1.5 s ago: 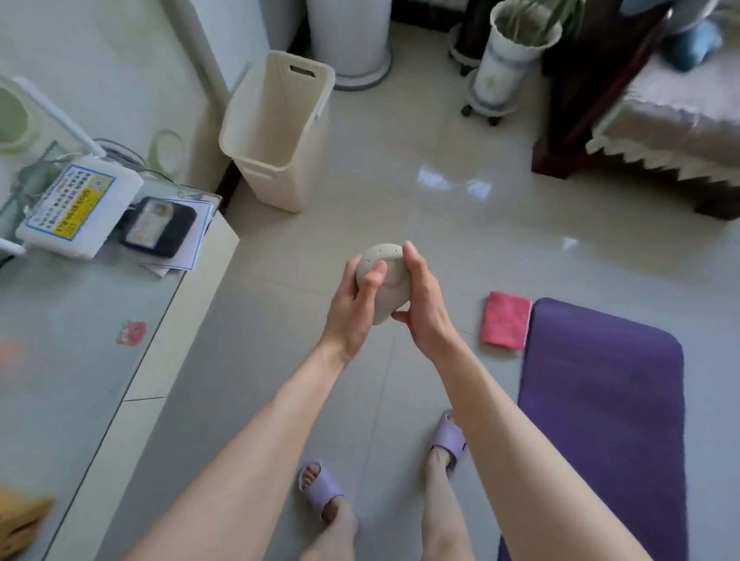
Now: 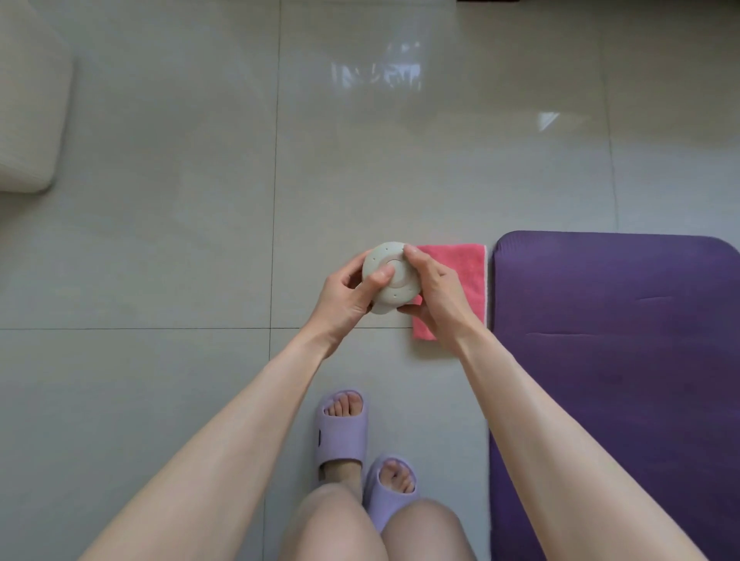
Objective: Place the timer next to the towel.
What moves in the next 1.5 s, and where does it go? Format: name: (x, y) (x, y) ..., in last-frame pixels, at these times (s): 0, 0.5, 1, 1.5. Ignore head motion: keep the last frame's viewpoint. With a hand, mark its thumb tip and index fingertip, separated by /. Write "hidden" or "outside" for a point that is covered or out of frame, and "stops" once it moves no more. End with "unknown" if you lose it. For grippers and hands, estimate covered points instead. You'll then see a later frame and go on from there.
round off-white timer: (391, 274) (375, 269) stops
left hand: (392, 265)/(397, 254) (376, 262)/(380, 253) (377, 265)/(380, 255) (376, 264)/(376, 250)
right hand: (398, 247)/(384, 258) (382, 251)/(371, 256) stops

